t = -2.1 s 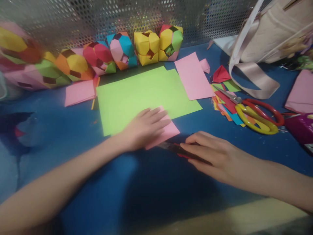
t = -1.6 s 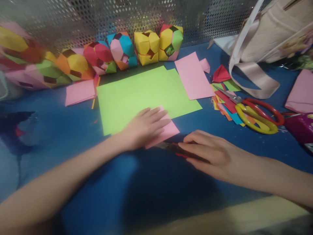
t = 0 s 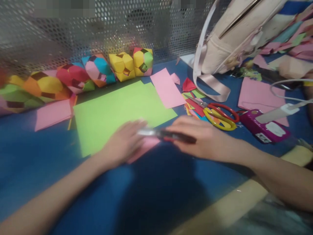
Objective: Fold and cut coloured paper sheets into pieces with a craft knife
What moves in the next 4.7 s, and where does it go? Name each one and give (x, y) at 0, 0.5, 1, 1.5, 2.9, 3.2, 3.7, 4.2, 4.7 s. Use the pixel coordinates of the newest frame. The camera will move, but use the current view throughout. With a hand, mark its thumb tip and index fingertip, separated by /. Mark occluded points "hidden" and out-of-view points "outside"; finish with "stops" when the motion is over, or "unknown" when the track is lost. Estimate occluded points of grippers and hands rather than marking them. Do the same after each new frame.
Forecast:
red and black craft knife: (169, 135) (190, 113) (200, 114) stops
folded pink paper square: (146, 145) (142, 140) (136, 142) (137, 144) (138, 139) (143, 138) (140, 142) (151, 151) (142, 171)
left hand: (142, 142)/(150, 132) (141, 138)/(138, 121) (124, 125)/(124, 116) (128, 135)/(126, 120) (121, 122)/(119, 119) (122, 121)/(120, 119) (126, 123)/(122, 120) (137, 130)/(132, 123) (139, 141)/(136, 127)
right hand: (176, 138)/(164, 135) (182, 117)/(179, 112) (146, 144)/(144, 128) (152, 139)/(148, 140) (150, 146)/(147, 142) (158, 111)/(154, 115) (157, 109)/(155, 113) (149, 133)/(145, 118) (151, 136)/(143, 129)

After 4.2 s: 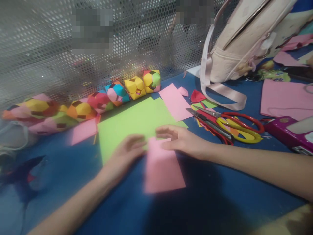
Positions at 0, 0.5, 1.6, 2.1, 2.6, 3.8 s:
folded pink paper square: (163, 165) (155, 185) (150, 134) (147, 137) (156, 125) (144, 128)
left hand: (148, 145)/(144, 138) (151, 155)/(148, 141) (138, 140)/(138, 135) (144, 139)/(143, 130) (104, 119)/(106, 117) (135, 136)/(132, 142)
right hand: (160, 147)/(156, 132) (162, 150)/(154, 144) (163, 134)/(157, 130) (158, 138)/(149, 132) (162, 127)/(159, 134) (161, 135)/(159, 131)

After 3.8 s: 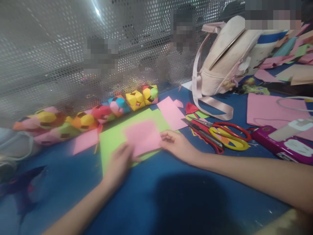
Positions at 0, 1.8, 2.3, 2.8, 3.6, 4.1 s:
folded pink paper square: (143, 137) hidden (85, 141) stops
right hand: (159, 143)/(157, 140) (158, 144)/(157, 145) (175, 120)/(174, 120) (178, 113)/(173, 112) (175, 116)/(176, 116) (191, 97)/(184, 95)

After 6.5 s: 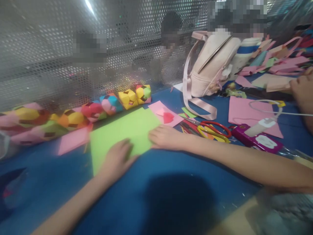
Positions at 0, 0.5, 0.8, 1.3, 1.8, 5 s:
green paper sheet: (133, 132) (132, 132) (131, 132) (125, 118) (132, 83) (156, 178)
left hand: (137, 155)/(132, 146) (135, 154)/(129, 154) (126, 153)/(126, 158) (113, 168)/(119, 167) (106, 162)/(111, 160) (124, 142)/(126, 142)
right hand: (150, 149)/(153, 140) (149, 151)/(153, 142) (152, 141)/(153, 144) (156, 127)/(160, 135) (170, 108)/(166, 111) (147, 142)/(143, 139)

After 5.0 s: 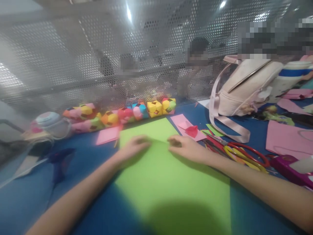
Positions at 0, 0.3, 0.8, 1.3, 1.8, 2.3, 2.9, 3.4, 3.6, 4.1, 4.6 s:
green paper sheet: (174, 186) (175, 182) (182, 187) (185, 184) (185, 190) (184, 191) (191, 189) (198, 190) (201, 191) (202, 192) (202, 194)
left hand: (151, 144)/(151, 144) (150, 146)/(152, 148) (148, 149)/(153, 149) (148, 147)/(148, 151) (141, 152)/(144, 154) (143, 152)/(140, 155) (148, 149)/(146, 146) (143, 151)/(145, 149) (143, 151)/(142, 151) (142, 153)/(142, 154) (138, 153)/(140, 153)
right hand: (170, 148)/(166, 145) (174, 142)/(172, 144) (169, 152)/(164, 153) (173, 139)/(168, 141) (170, 169)/(168, 171) (169, 176)/(170, 179) (177, 166)/(178, 170) (178, 176)/(183, 185) (178, 183)/(180, 189) (178, 192)/(181, 198) (178, 192)/(178, 197)

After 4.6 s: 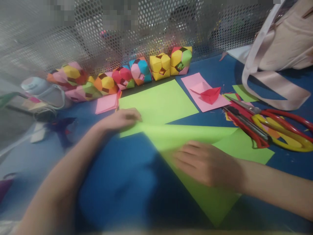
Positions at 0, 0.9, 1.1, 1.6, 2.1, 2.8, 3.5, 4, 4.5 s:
green paper sheet: (208, 166) (207, 166) (207, 167) (204, 163) (203, 162) (204, 163) (205, 165) (206, 164) (210, 162)
left hand: (137, 123)/(140, 123) (137, 124)/(136, 126) (137, 124)/(136, 126) (138, 124)/(137, 126) (139, 124)/(138, 125) (136, 125)/(138, 125) (144, 124)/(142, 126) (143, 124)/(146, 125) (163, 149)/(156, 132)
right hand: (180, 164)/(179, 166) (178, 167)/(181, 171) (179, 171)/(183, 175) (181, 170)/(188, 176) (181, 172)/(188, 177) (182, 173)/(185, 176) (180, 173)/(182, 176) (180, 172)/(183, 177) (186, 174)/(183, 177)

